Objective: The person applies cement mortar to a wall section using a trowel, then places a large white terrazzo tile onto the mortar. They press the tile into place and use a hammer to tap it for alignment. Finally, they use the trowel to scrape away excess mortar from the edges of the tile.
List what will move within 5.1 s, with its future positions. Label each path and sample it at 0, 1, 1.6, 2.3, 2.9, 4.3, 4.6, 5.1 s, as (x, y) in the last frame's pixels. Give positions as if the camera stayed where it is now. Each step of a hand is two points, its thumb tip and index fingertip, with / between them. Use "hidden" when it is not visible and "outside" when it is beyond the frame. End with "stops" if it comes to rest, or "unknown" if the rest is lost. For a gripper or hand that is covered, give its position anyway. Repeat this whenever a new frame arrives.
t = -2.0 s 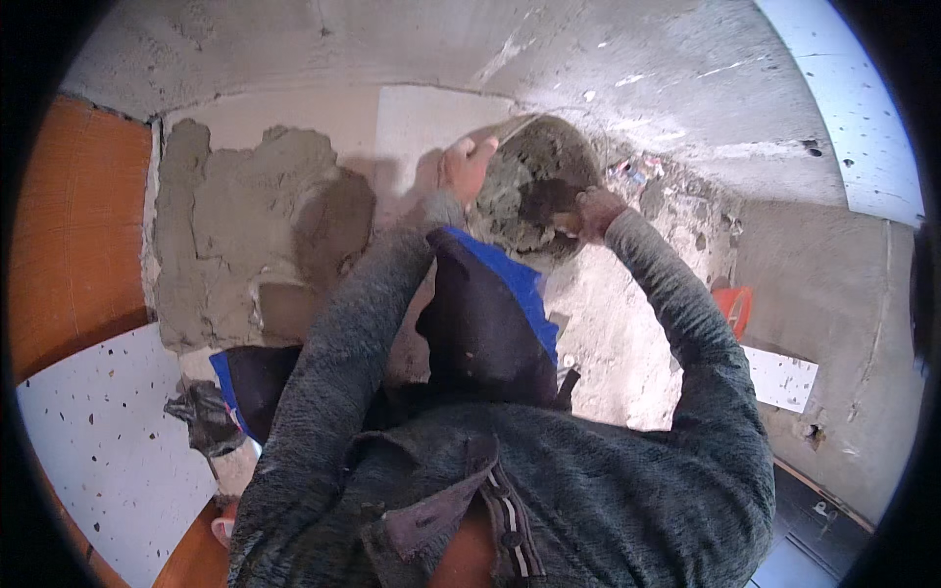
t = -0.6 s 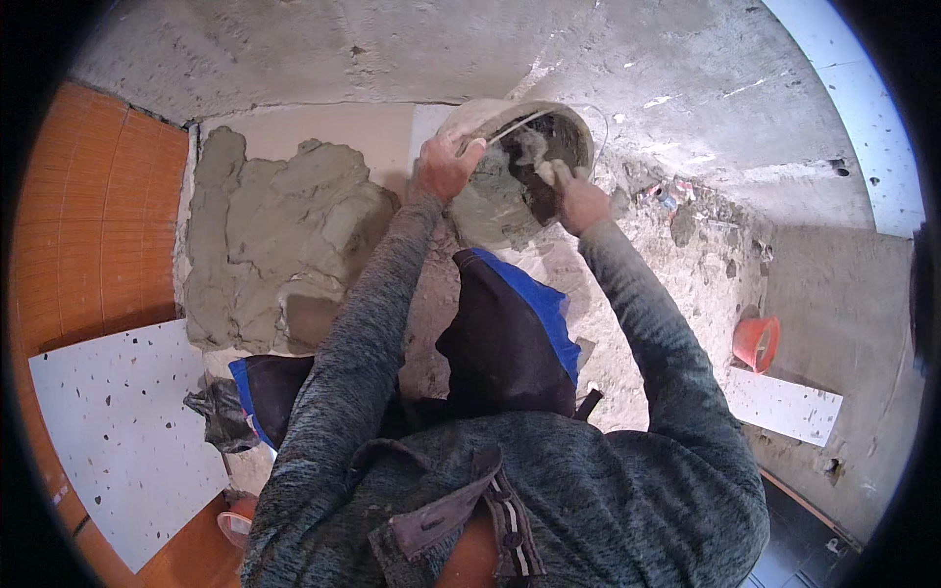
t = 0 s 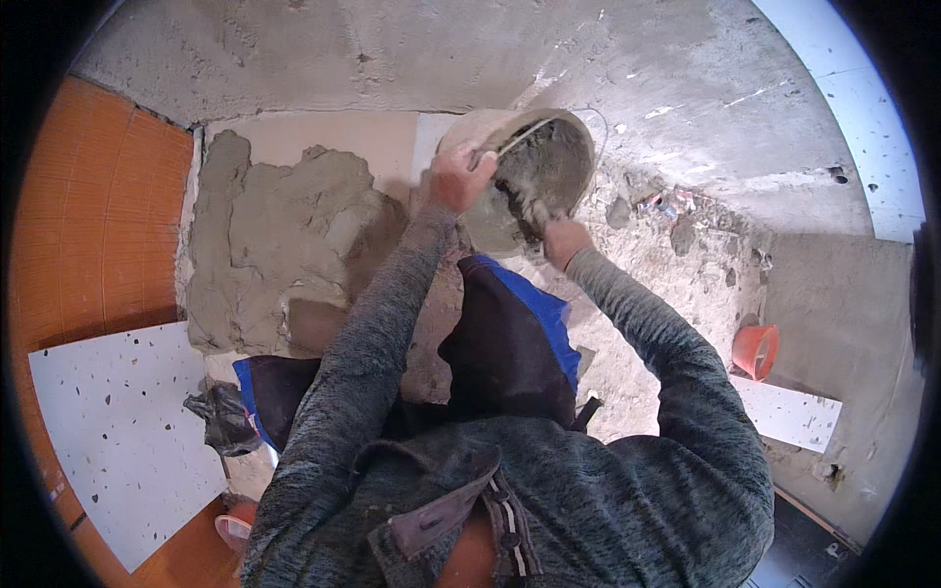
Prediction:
mortar bucket with wire handle: (520, 179) (510, 173) (511, 177) (518, 176) (509, 178) (511, 164) (529, 170) (531, 160)
wooden-handled trowel: (535, 209) (540, 184) (544, 190) (544, 176) (550, 208) (534, 204) (566, 192) (429, 147)
left hand: (489, 156)/(475, 147) (475, 152)/(461, 145) (497, 158)/(481, 147) (496, 163)/(479, 155) (490, 169)/(480, 155) (439, 157)/(443, 165) (456, 159)/(466, 164) (267, 132)/(281, 133)
right hand: (550, 234)/(538, 202) (570, 213)/(562, 198) (561, 220)/(568, 212) (556, 203)/(553, 180) (559, 221)/(560, 208) (551, 254)/(549, 236) (582, 249)/(581, 227) (473, 199)/(471, 171)

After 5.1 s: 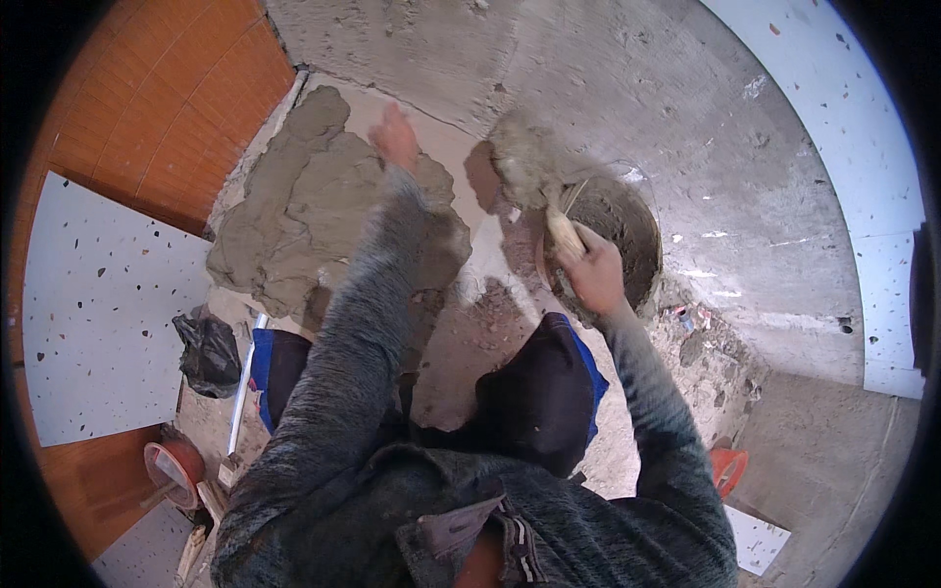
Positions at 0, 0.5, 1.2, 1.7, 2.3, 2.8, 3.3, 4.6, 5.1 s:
wooden-handled trowel: (545, 194) (494, 172) (496, 181) (501, 186) (498, 201) (495, 205) (505, 207) (507, 193) (522, 198)
left hand: (399, 106)/(409, 113) (285, 24)/(292, 37) (282, 9)/(295, 21) outside/(294, 4) outside/(284, 9) (376, 176)/(358, 184) (417, 418)/(396, 421) (489, 468)/(489, 463) (485, 467)/(493, 468)
right hand: (564, 254)/(570, 230) (526, 206)/(528, 187) (521, 214)/(532, 197) (504, 207)/(522, 203) (522, 216)/(521, 228) (526, 217)/(525, 231) (521, 228)/(520, 226) (533, 200)/(532, 214) (551, 216)/(548, 224)

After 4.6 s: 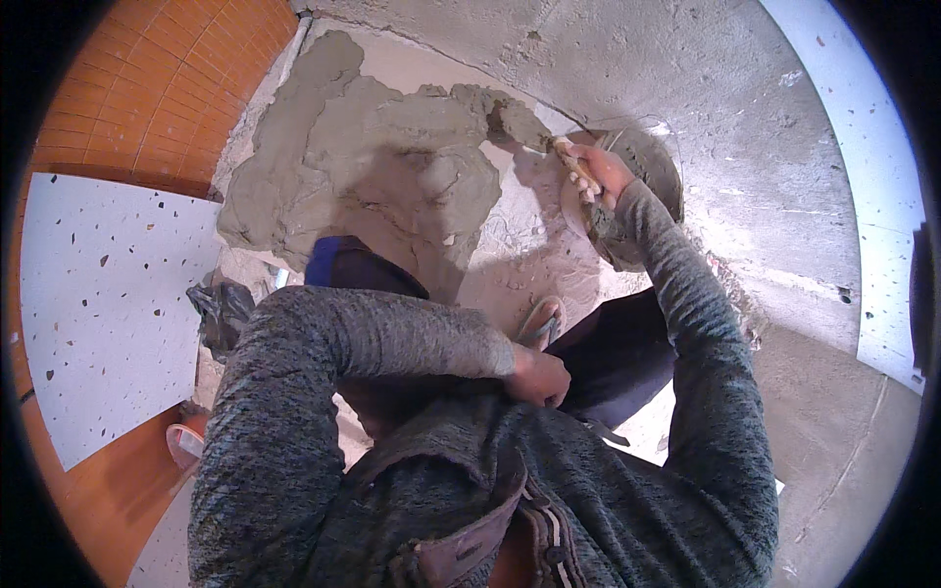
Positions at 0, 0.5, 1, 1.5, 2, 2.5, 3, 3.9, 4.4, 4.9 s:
wooden-handled trowel: (544, 140) (558, 145) (548, 136) (524, 158) (533, 150) (528, 136) (541, 163) (454, 133) (435, 86) (445, 113)
left hand: (537, 409)/(536, 405) (531, 409)/(537, 409) (538, 397)/(540, 391) (526, 404)/(527, 401) (530, 400)/(530, 389) (522, 399)/(520, 396) (537, 392)/(531, 369) (518, 344)/(531, 302) (520, 317)/(532, 288) (509, 295)/(509, 267)
right hand: (570, 148)/(568, 161) (588, 165)/(584, 172) (571, 145)/(566, 154) (546, 171)/(537, 176) (545, 172)/(561, 171) (532, 152)/(547, 156) (554, 177)/(545, 184) (460, 141)/(449, 153) (425, 103)/(420, 119) (453, 128)/(469, 120)

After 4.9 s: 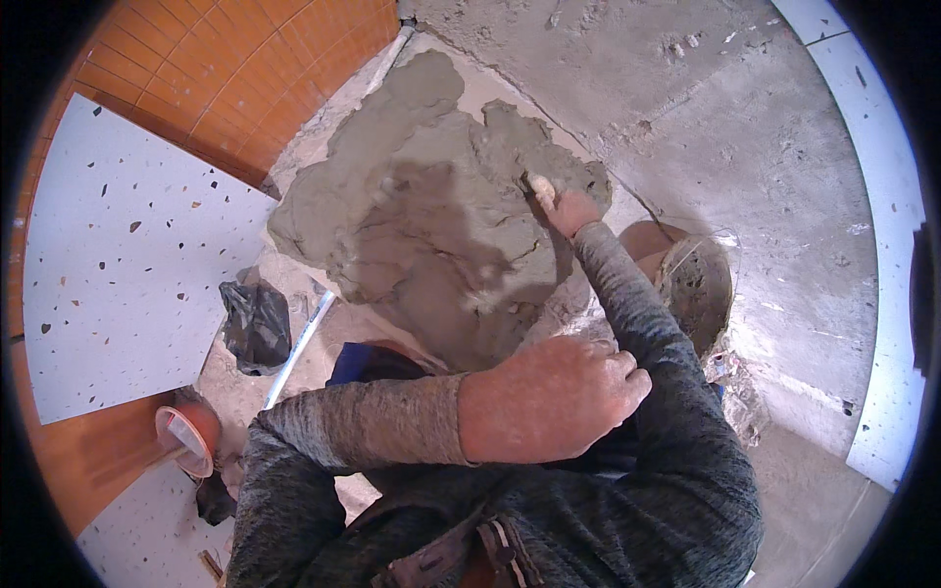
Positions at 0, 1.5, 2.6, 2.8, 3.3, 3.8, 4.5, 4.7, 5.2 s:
wooden-handled trowel: (532, 176) (498, 126) (541, 172) (560, 183) (514, 159) (452, 118) (565, 182) (550, 199) (506, 275)
left hand: (615, 413)/(621, 388) (611, 422)/(630, 394) (615, 429)/(623, 399) (617, 434)/(627, 402) (606, 442)/(618, 411) (590, 440)/(606, 407) (613, 459)/(625, 433) (605, 479)/(615, 460) (611, 492)/(615, 473)
right hand: (539, 195)/(552, 189) (488, 144)/(507, 146) (541, 187)/(556, 196) (553, 197)/(564, 207) (522, 161)/(515, 173) (458, 119)/(454, 128) (560, 205)/(571, 211) (561, 215)/(559, 229) (521, 285)/(517, 299)

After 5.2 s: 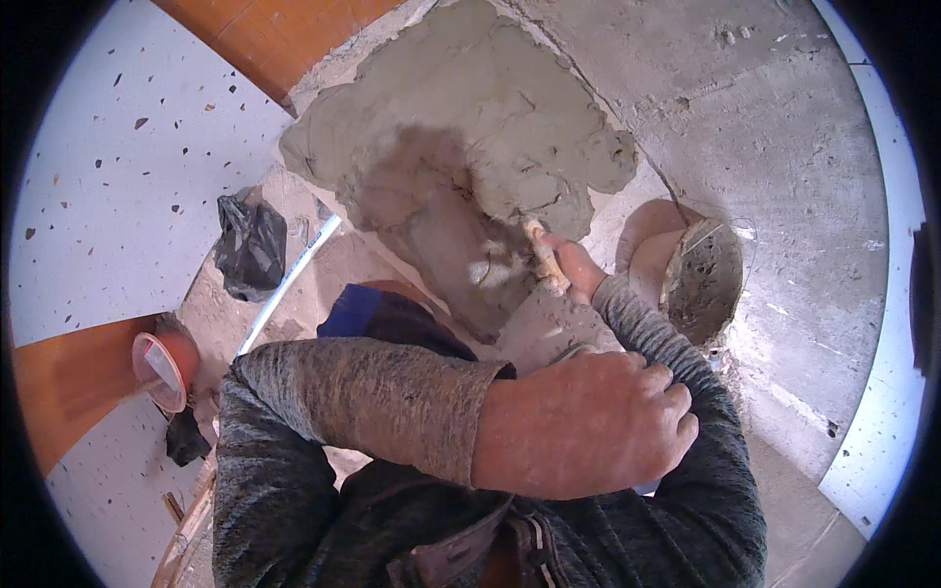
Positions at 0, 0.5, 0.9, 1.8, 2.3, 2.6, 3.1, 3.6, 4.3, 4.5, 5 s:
wooden-handled trowel: (526, 220) (576, 235) (711, 271) (695, 284) (615, 218) (608, 216) (583, 217) (597, 264) (623, 218) (615, 212) (613, 194)
left hand: (643, 449)/(649, 428) (471, 213)/(477, 192) (342, 232)/(350, 240) (374, 246)/(398, 248) (378, 252)/(403, 252) (379, 247)/(404, 244) (365, 237)/(397, 238) (402, 213)/(431, 211) (399, 214)/(427, 220) (401, 217)/(427, 223) (398, 218)/(418, 220)
right hand: (542, 233)/(534, 248) (609, 256)/(601, 265) (733, 314)/(718, 317) (687, 333)/(683, 325) (607, 263)/(622, 256) (601, 257)/(620, 246) (571, 253)/(590, 242) (585, 298)/(601, 286) (630, 245)/(615, 239) (627, 238)/(604, 237) (627, 227)/(608, 231)

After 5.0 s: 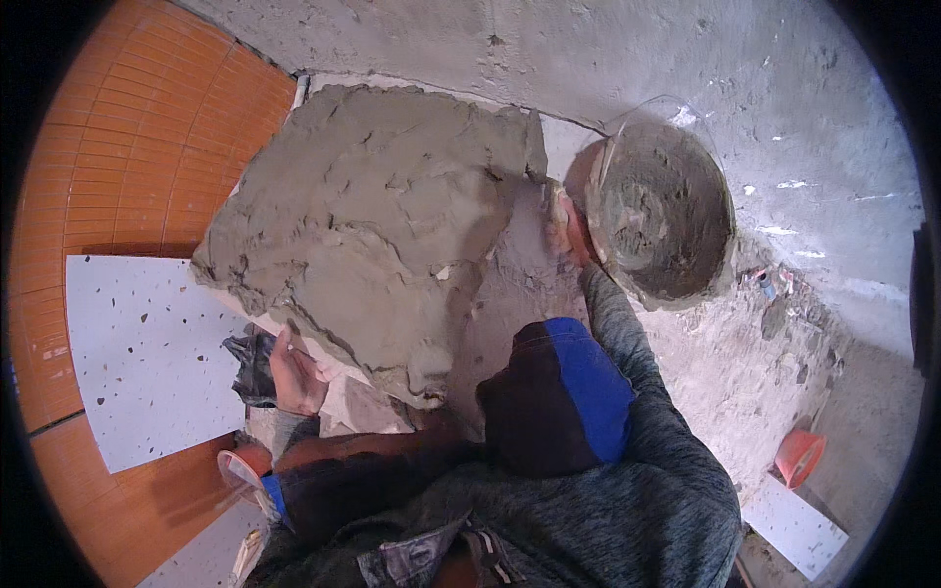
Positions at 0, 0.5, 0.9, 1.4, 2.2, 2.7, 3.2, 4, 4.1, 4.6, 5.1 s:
wooden-handled trowel: (543, 173) (569, 271) (701, 258) (685, 260) stops
large white terrazzo tile with mortared back: (376, 228) (366, 230) (353, 226) (335, 187) (412, 41) (427, 26) (370, 23) (402, 45) (417, 36) (423, 14) outside
left hand: (286, 325)/(313, 316) (284, 320)/(310, 305) (260, 313)/(286, 297) (192, 232)/(248, 212) (170, 9)/(249, 10) outside (278, 5)/(324, 14) (379, 94)/(420, 101) (374, 92)/(418, 95) (363, 92)/(409, 92) (346, 84)/(391, 89)
right hand: (565, 200)/(552, 215) (595, 312)/(587, 299) (726, 323)/(717, 314) (666, 247)/(681, 200) outside outside outside outside outside unknown

